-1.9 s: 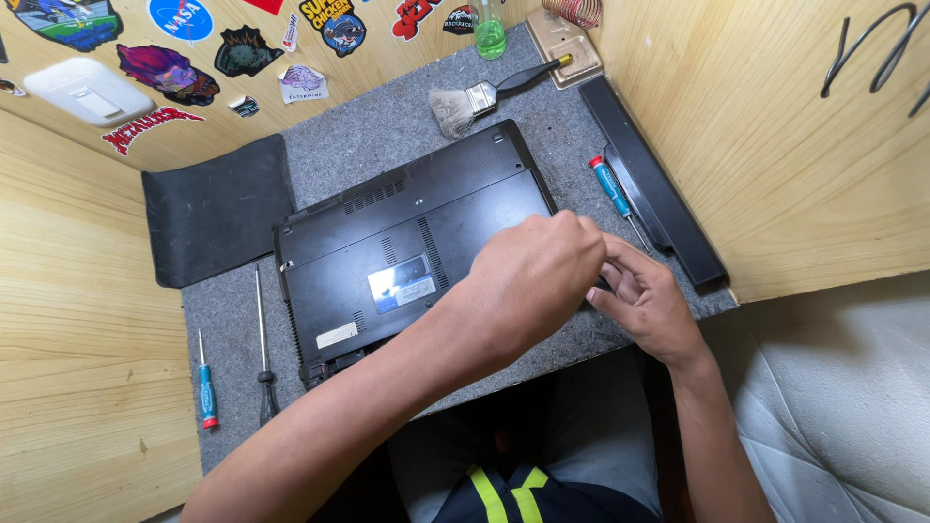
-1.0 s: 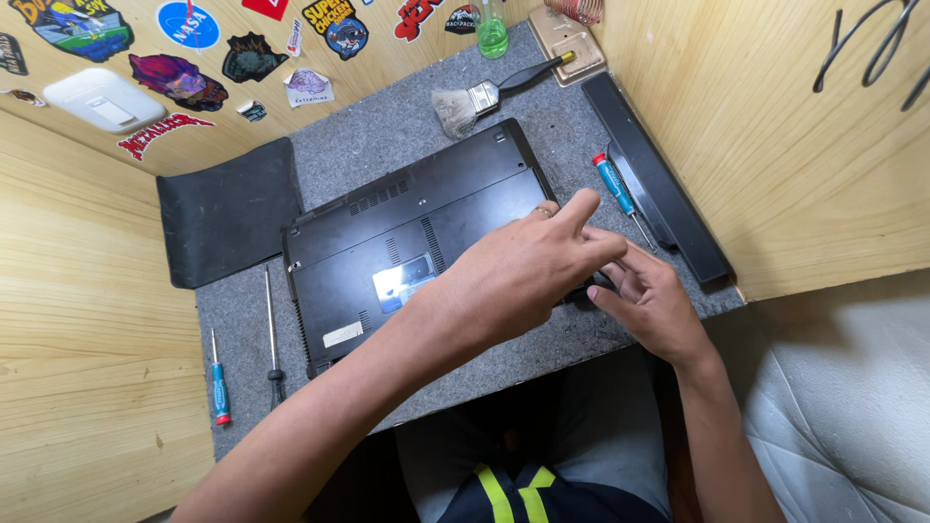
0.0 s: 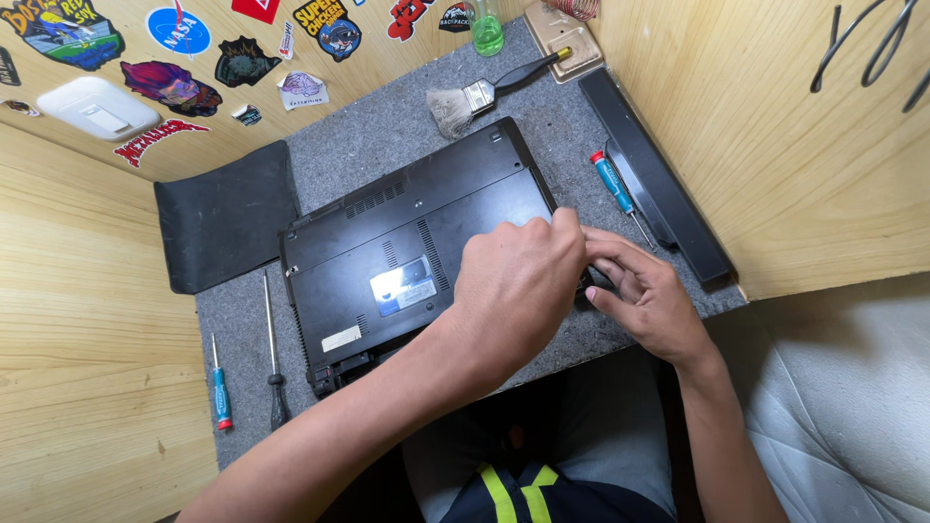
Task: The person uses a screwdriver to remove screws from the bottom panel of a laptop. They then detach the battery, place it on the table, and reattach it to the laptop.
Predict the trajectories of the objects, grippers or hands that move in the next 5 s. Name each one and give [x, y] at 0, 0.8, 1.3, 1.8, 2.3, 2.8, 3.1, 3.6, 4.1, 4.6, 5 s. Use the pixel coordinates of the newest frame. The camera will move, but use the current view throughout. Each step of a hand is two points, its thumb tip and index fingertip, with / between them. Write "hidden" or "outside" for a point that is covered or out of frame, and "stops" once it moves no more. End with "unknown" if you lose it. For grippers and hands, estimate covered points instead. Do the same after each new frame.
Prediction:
teal precision screwdriver with red cap: hidden hidden hidden [498, 282] [433, 391] [404, 416] [408, 422] [414, 416] [397, 427] [393, 419] [406, 413]
left hand: [542, 257]/[549, 255] [556, 267]/[548, 278] [545, 275]/[552, 277] [525, 283]/[517, 283] [440, 388]/[449, 384] [412, 411]/[417, 409] [408, 420]/[415, 417] [404, 418]/[411, 417] [403, 424]/[408, 423] [399, 416]/[405, 412] [392, 407]/[401, 421]
right hand: [582, 290]/[571, 257] [582, 290]/[572, 253] [582, 290]/[570, 250] [593, 285]/[585, 255] [483, 395]/[483, 377] [443, 417]/[437, 413] [461, 414]/[468, 406] [479, 399]/[488, 396] [432, 418]/[436, 418] [429, 428]/[433, 427] [499, 387]/[499, 376]

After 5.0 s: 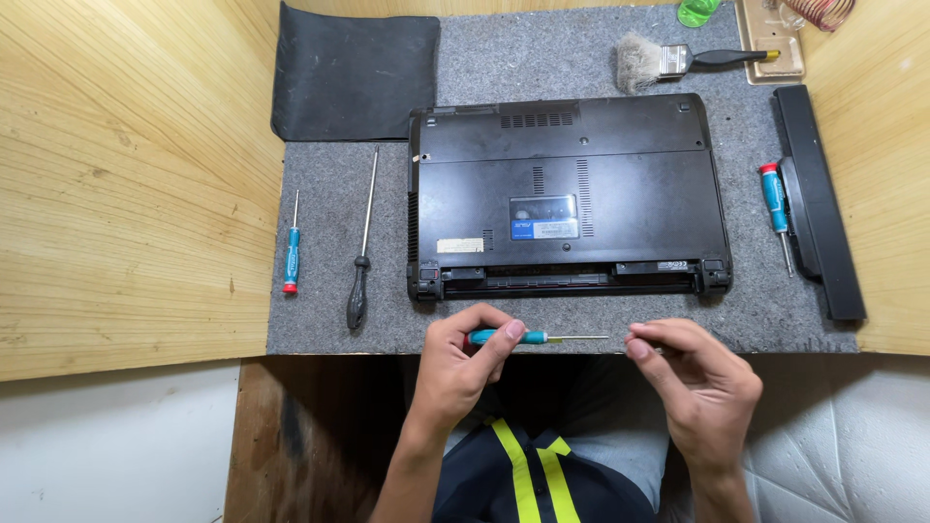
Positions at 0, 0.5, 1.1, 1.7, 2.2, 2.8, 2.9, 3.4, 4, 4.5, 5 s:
teal precision screwdriver with red cap: [529, 337] [532, 341] [620, 302] hidden hidden hidden hidden hidden hidden hidden hidden
left hand: [519, 326]/[518, 343] [520, 324]/[512, 346] [621, 295]/[618, 300] [791, 238]/[777, 240] [783, 244]/[804, 255] [764, 255]/[832, 239] [758, 258]/[841, 256] [763, 264]/[809, 238] [759, 261]/[822, 244] [739, 229]/[780, 207] [754, 254]/[846, 241]
right hand: [630, 343]/[637, 332] [610, 354]/[610, 344] [663, 331]/[676, 302] [767, 257]/[761, 246] [761, 260]/[751, 253] [749, 265]/[740, 255] [746, 273]/[741, 259] [746, 269]/[746, 239] [759, 258]/[748, 241] [749, 260]/[743, 247] [752, 269]/[751, 246]

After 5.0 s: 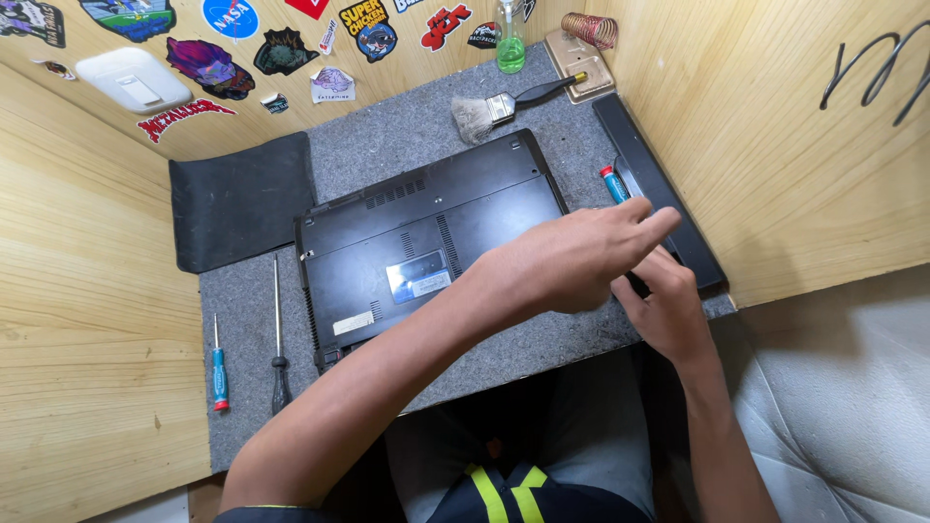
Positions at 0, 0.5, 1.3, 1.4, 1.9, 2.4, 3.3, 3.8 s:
left hand: [591, 262]/[651, 232] [622, 266]/[631, 234] [607, 255]/[603, 218] [598, 267]/[643, 242] [589, 240]/[610, 218] [598, 268]/[633, 247] [613, 268]/[604, 218] [591, 269]/[649, 236]

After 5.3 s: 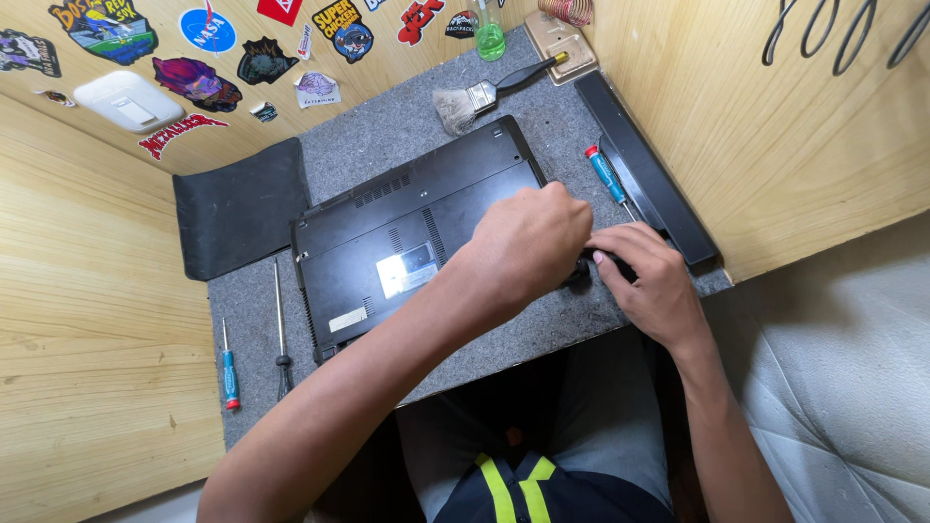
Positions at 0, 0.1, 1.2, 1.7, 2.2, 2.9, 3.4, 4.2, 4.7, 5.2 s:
teal precision screwdriver with red cap: hidden hidden hidden hidden [440, 226] [317, 358] [318, 359] [326, 370] [243, 365] [223, 372]
teal precision screwdriver with red cap: [228, 372] [228, 372] [228, 372] [228, 372] [228, 372] [228, 372] [228, 372] [228, 372] [228, 372] [200, 384]
left hand: [568, 245]/[553, 238] [572, 249]/[564, 251] [575, 235]/[575, 237] [572, 234]/[562, 255] [441, 240]/[416, 238] [346, 373]/[295, 336] [344, 372]/[291, 335] [311, 403]/[345, 398] [246, 377]/[238, 377] [241, 387]/[240, 381]
right hand: [593, 248]/[581, 243] [593, 248]/[585, 246] [594, 247]/[585, 249] [600, 249]/[591, 253] [583, 265]/[576, 244] [567, 299]/[571, 222] [574, 289]/[579, 213] [543, 297]/[549, 251] [402, 375]/[386, 365] [411, 370]/[397, 362]

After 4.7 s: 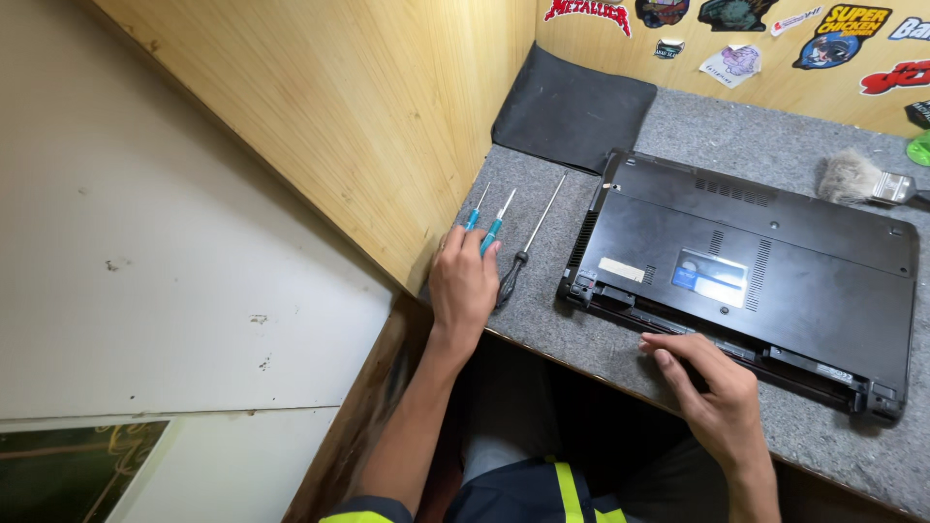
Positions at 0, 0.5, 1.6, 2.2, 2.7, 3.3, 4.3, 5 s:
teal precision screwdriver with red cap: [493, 232] [497, 229] [498, 252] [503, 238] [499, 260] [505, 239] stops
teal precision screwdriver with red cap: [472, 218] [480, 224] [481, 235] [485, 244] [476, 232] [479, 220] [482, 230] [482, 230]
left hand: [496, 244]/[486, 239] [510, 254]/[508, 247] [482, 231]/[493, 220] [483, 231]/[494, 222] [477, 237]/[477, 225] [478, 234]/[475, 209] [656, 299]/[643, 250] [636, 281]/[628, 246]
right hand: [657, 360]/[645, 340] [677, 365]/[666, 348] [495, 225]/[490, 219] [505, 217]/[500, 213] [495, 223]/[501, 217] [509, 215]/[521, 196] [916, 425]/[911, 408] outside

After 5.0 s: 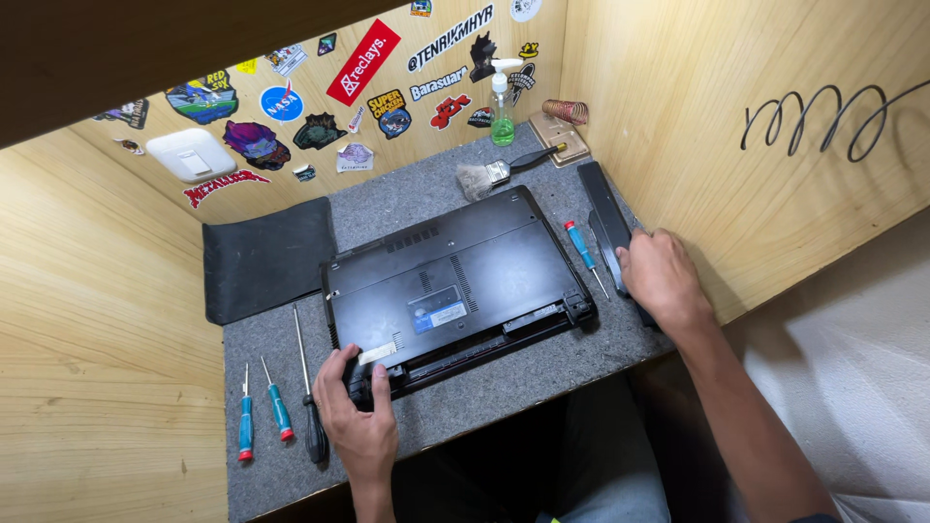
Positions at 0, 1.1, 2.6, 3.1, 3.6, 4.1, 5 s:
long black laptop battery: [616, 232] [617, 230] [475, 422] [473, 376] [467, 366] stops
left hand: [377, 370]/[353, 349] [358, 374]/[340, 355] [403, 463]/[378, 447] [402, 430]/[380, 416] [400, 415]/[374, 407] [402, 415]/[383, 415] [400, 416]/[382, 410]
right hand: [621, 250]/[639, 250] [637, 247]/[595, 227] [576, 410]/[572, 363] [552, 356]/[560, 325] [549, 360]/[564, 307] [552, 359]/[561, 308] [556, 357]/[557, 313]

